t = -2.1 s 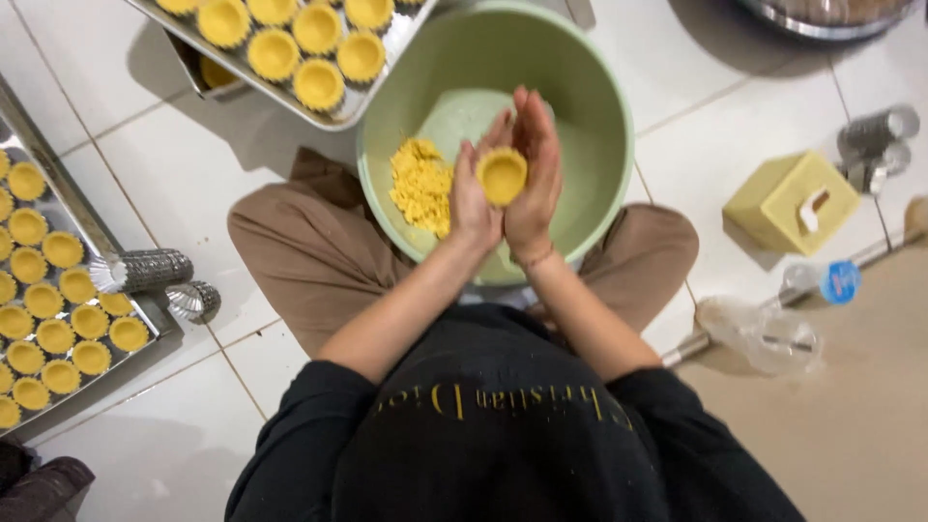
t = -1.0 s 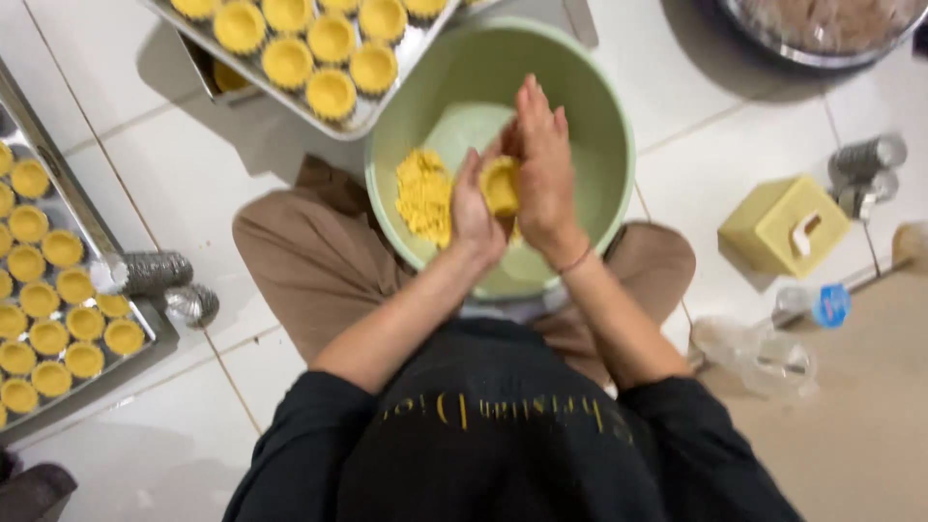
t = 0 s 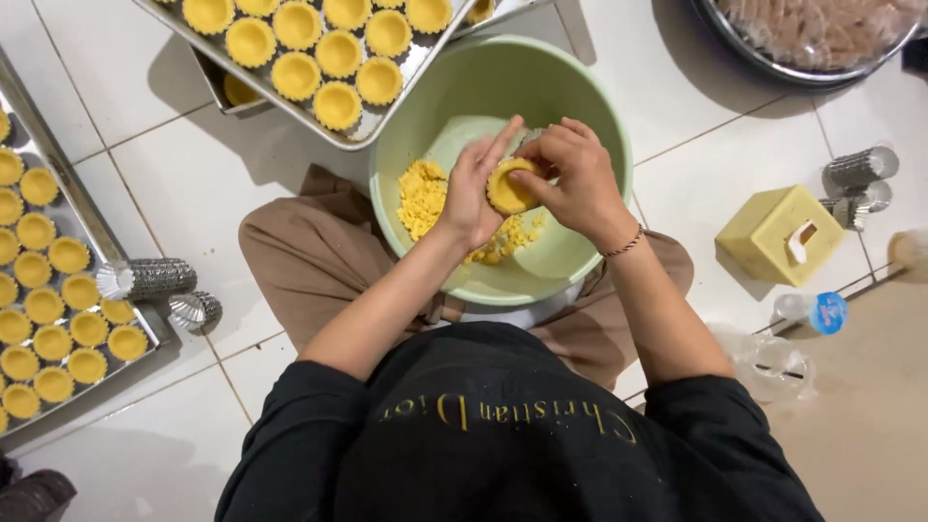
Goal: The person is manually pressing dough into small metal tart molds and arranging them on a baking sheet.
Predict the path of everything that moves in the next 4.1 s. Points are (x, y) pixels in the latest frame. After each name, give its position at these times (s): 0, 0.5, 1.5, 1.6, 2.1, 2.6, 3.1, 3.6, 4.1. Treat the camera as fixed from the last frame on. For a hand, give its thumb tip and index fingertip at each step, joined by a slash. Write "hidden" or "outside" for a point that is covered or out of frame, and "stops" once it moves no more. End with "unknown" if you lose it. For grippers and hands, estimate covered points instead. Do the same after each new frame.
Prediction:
dough-lined fluted tart mold: (512, 186) (522, 204) (532, 203) (531, 210) (533, 207) (526, 207) (520, 212) (510, 214) (502, 185)
left hand: (479, 141)/(515, 117) (517, 212)/(517, 116) (537, 213)/(523, 129) (536, 218)/(529, 127) (528, 218)/(525, 125) (520, 221)/(524, 127) (509, 229)/(523, 136) (519, 219)/(518, 139) (483, 163)/(521, 157)
right hand: (511, 173)/(521, 153) (520, 195)/(534, 180) (531, 197)/(536, 172) (532, 199)/(539, 184) (537, 203)/(539, 184) (532, 208)/(535, 196) (518, 218)/(522, 202) (517, 212)/(522, 201) (534, 163)/(521, 125)

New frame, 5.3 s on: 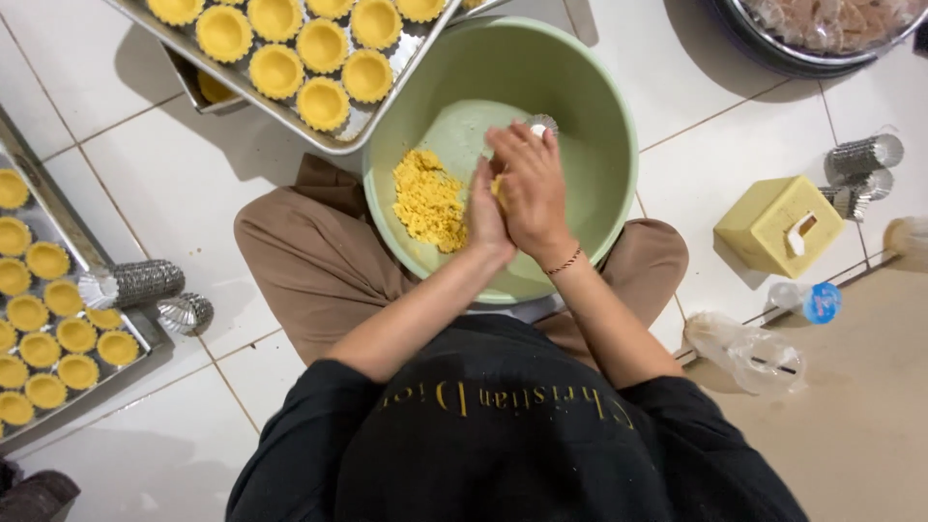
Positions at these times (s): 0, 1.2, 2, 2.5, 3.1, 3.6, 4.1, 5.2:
dough-lined fluted tart mold: (499, 188) (517, 195) (523, 200) (509, 185) hidden hidden hidden hidden
left hand: (492, 161)/(523, 152) (486, 166)/(517, 150) (489, 157)/(530, 140) (458, 153)/(510, 132) (469, 214)/(466, 187) (435, 230)/(430, 201) (409, 194)/(385, 164) (512, 229)/(520, 204)
right hand: (512, 175)/(510, 160) (545, 188)/(513, 147) (530, 187)/(531, 140) (498, 205)/(514, 147) unknown

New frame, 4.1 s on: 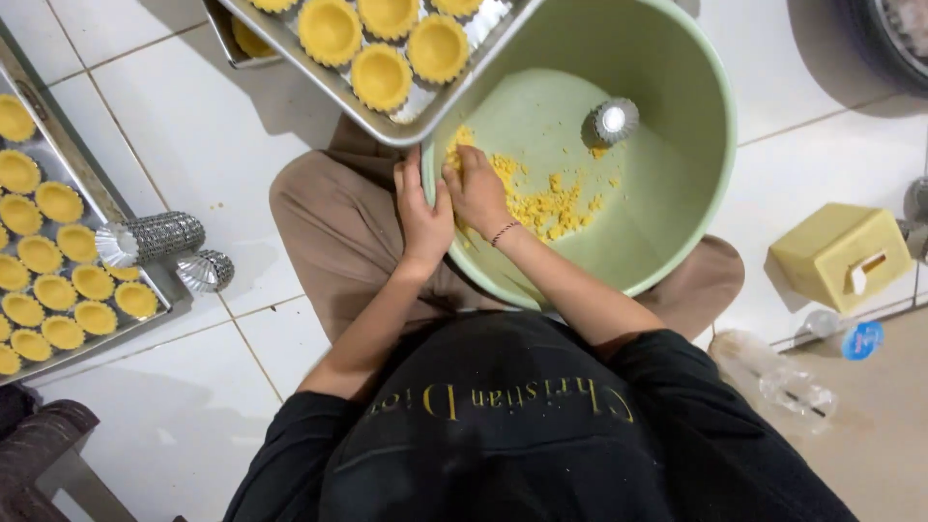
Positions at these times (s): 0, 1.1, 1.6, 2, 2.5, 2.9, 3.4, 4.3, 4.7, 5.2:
fluted metal tart mold: hidden hidden hidden hidden hidden (609, 109) (603, 106) (504, 170) (500, 168) (507, 182)
lump of yellow dough: hidden hidden hidden (531, 253) (560, 202) (541, 256) (553, 269) (607, 174) (638, 165) (670, 161)
left hand: (443, 176)/(419, 139) (557, 236)/(572, 211) (493, 213)/(486, 198) (478, 204)/(499, 181) (561, 195)/(567, 136) (604, 136)/(603, 85) (588, 119)/(602, 88) (497, 146)/(510, 142) (487, 145)/(508, 140) (492, 159)/(519, 154)
right hand: (446, 166)/(457, 146) (570, 169)/(550, 183) (508, 268)/(512, 262) (523, 251)/(523, 257) (547, 190)/(540, 191) (536, 278)/(533, 253) (550, 276)/(544, 268) (627, 130)/(621, 148) (684, 141)/(641, 137) (701, 129)/(679, 139)

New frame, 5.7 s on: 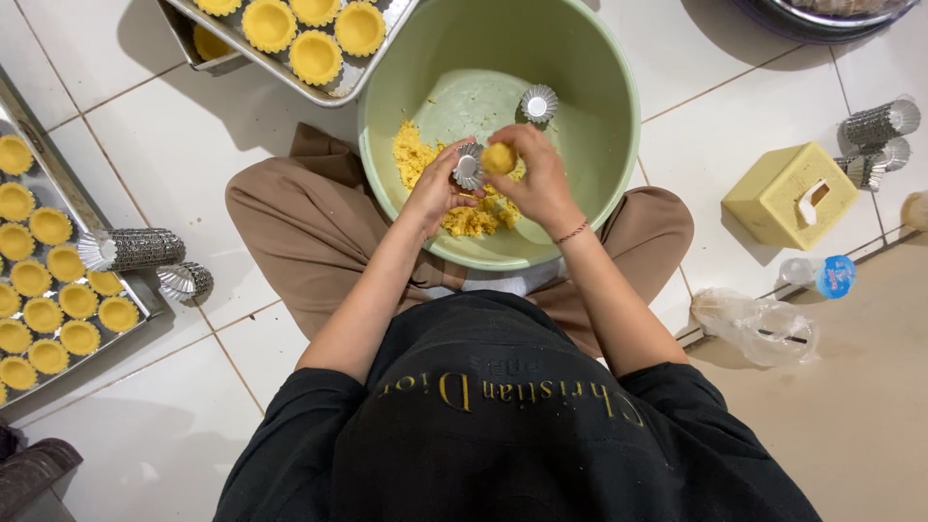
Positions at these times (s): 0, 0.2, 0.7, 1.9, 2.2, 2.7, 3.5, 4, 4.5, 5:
fluted metal tart mold: (471, 167) (477, 168) (481, 170) (500, 140) (504, 140) (506, 148) (505, 125) (499, 123) (507, 125) (511, 121)
lump of yellow dough: (497, 158) (481, 166) (481, 167) (500, 137) (503, 138) (506, 146) (505, 123) (498, 118) (506, 120) (511, 116)
left hand: (453, 151)/(470, 139) (455, 151)/(475, 141) (472, 164)/(481, 144) (488, 157)/(502, 84) (487, 160)/(503, 107) (486, 162)/(503, 116) (491, 142)/(502, 102) (489, 131)/(496, 108) (490, 139)/(499, 119) (495, 136)/(507, 112)
right hand: (485, 177)/(490, 142) (469, 180)/(483, 148) (481, 173)/(480, 162) (507, 154)/(501, 131) (510, 150)/(505, 126) (513, 159)/(507, 129) (512, 137)/(512, 115) (505, 121)/(505, 113) (512, 126)/(514, 126) (513, 123)/(517, 131)

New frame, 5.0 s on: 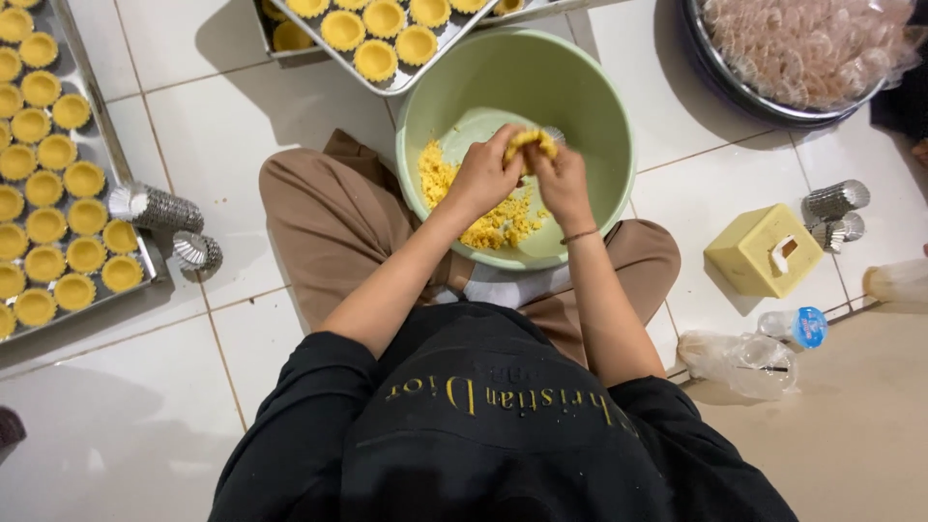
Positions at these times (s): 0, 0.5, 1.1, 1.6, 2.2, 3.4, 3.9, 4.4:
fluted metal tart mold: (531, 148) (532, 151) (533, 149) (529, 146) (524, 162) stops
lump of yellow dough: (531, 144) (532, 148) (533, 144) (529, 142) (524, 158) stops
left hand: (517, 156)/(529, 139) (516, 156)/(528, 132) (515, 151)/(524, 128) (512, 154)/(510, 119) (513, 172)/(517, 120) (516, 172)/(513, 113) (503, 174)/(516, 144) (521, 182)/(506, 137)
right hand: (531, 152)/(533, 161) (540, 149)/(539, 159) (527, 145)/(535, 147) (531, 144)/(534, 147) (527, 167)/(531, 155) (525, 177)/(528, 163) (517, 170)/(521, 156) (527, 166)/(529, 154)

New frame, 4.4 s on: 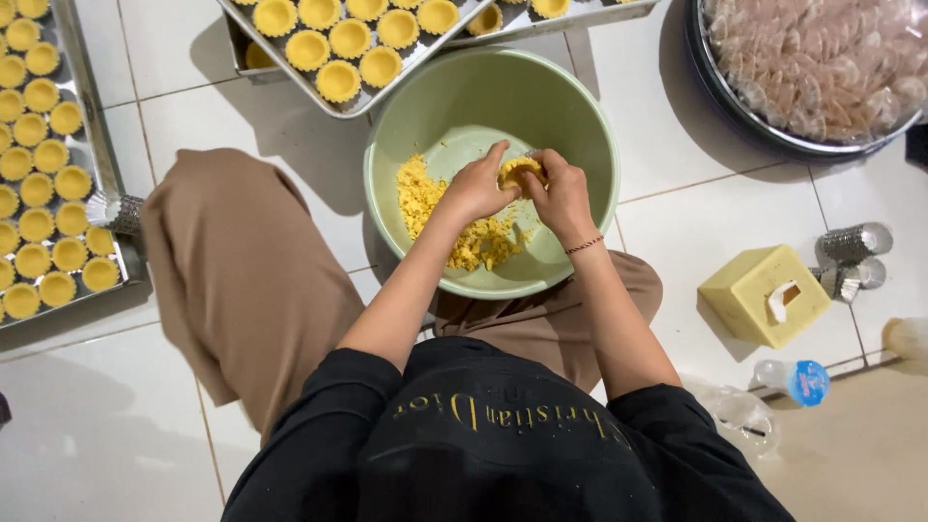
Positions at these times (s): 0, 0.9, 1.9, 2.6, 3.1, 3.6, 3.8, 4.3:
fluted metal tart mold: (521, 174) (508, 182) (500, 198) (498, 205) (503, 198) (503, 206) (502, 198) (504, 195)
lump of yellow dough: (521, 173) (508, 179) (500, 198) (498, 205) (503, 198) (503, 206) (502, 198) (504, 195)
left hand: (517, 191)/(506, 146) (497, 188)/(506, 171) (499, 213)/(498, 180) (494, 215)/(507, 195) (500, 213)/(512, 193) (500, 218)/(510, 198) (502, 213)/(508, 195) (504, 201)/(511, 171)
right hand: (525, 176)/(528, 164) (515, 188)/(519, 177) (504, 209)/(515, 183) (511, 197)/(512, 180) (503, 192)/(507, 160) (500, 215)/(504, 172) (510, 199)/(514, 160) (521, 197)/(540, 161)

